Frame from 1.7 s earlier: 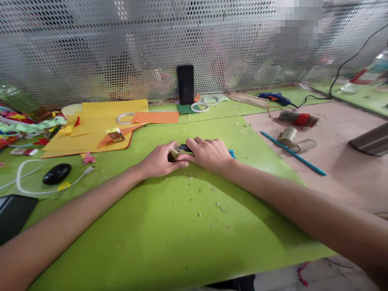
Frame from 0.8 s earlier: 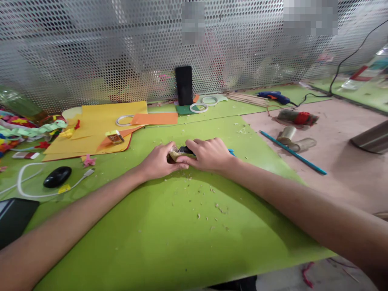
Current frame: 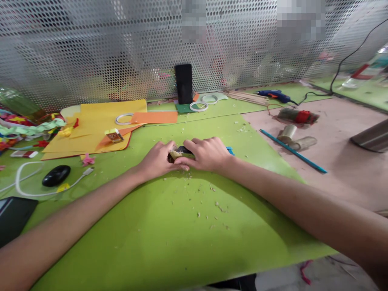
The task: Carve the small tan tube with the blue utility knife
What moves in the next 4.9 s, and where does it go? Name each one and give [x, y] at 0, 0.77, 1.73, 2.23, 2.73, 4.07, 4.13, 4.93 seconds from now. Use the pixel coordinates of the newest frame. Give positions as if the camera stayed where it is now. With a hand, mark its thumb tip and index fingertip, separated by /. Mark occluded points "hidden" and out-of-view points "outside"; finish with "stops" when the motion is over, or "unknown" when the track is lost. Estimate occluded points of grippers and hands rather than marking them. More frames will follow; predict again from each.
left hand: [187, 167]/[173, 156] [186, 164]/[172, 154] [187, 158]/[175, 151] [190, 161]/[176, 153] [189, 161]/[176, 152] [183, 155]/[177, 154] [183, 155]/[178, 155] [178, 157]/[177, 154]
right hand: [177, 160]/[188, 148] [178, 158]/[190, 150] [207, 138]/[197, 155] unknown

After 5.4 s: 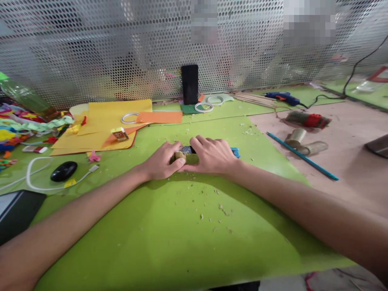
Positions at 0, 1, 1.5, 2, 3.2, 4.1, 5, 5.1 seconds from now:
left hand: [184, 159]/[179, 157] [186, 159]/[179, 158] [186, 158]/[180, 158] [187, 159]/[180, 159] [187, 159]/[180, 159] [180, 155]/[184, 143] [175, 157]/[185, 146] [174, 156]/[183, 146]

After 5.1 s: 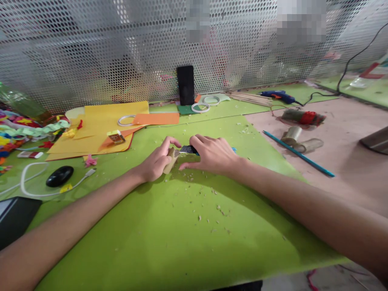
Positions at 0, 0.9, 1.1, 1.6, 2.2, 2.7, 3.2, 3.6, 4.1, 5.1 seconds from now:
small tan tube: [171, 161] [173, 150] [176, 148] [179, 152] [178, 158] [178, 160] [176, 161] [176, 161] [177, 163] [176, 166]
blue utility knife: [207, 150] [204, 146] [204, 149] [207, 157] [207, 158] [208, 161] [207, 165] [207, 164] [207, 167] [205, 168]
left hand: [171, 157]/[180, 147] [179, 156]/[180, 141] [181, 155]/[180, 143] [178, 158]/[181, 149] [180, 161]/[180, 155] [184, 163]/[180, 155] [184, 161]/[181, 155] [184, 162]/[183, 153] [182, 157]/[178, 150] [182, 159]/[185, 140]
right hand: [180, 168]/[192, 147] [194, 145]/[194, 141] [197, 149]/[194, 142] [193, 160]/[186, 136] [190, 164]/[186, 138] [192, 167]/[184, 141] [190, 171]/[183, 149] [190, 169]/[183, 145] [190, 174]/[181, 146] [188, 178]/[179, 154]

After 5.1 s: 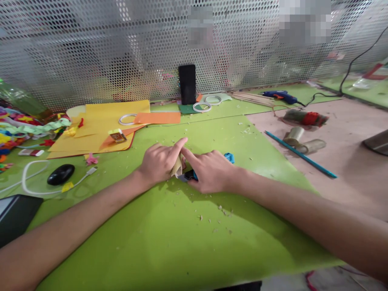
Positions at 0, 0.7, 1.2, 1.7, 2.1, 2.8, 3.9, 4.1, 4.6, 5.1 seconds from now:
left hand: [183, 159]/[186, 140] [184, 159]/[184, 148] [184, 163]/[183, 149] [186, 163]/[183, 149] [187, 165]/[184, 150] [185, 165]/[186, 149] [182, 167]/[185, 154] stops
right hand: [190, 177]/[181, 153] [190, 174]/[182, 153] [190, 171]/[183, 153] [191, 170]/[183, 154] [193, 171]/[184, 156] [194, 171]/[184, 154] [190, 168]/[184, 159] [195, 171]/[184, 157] stops

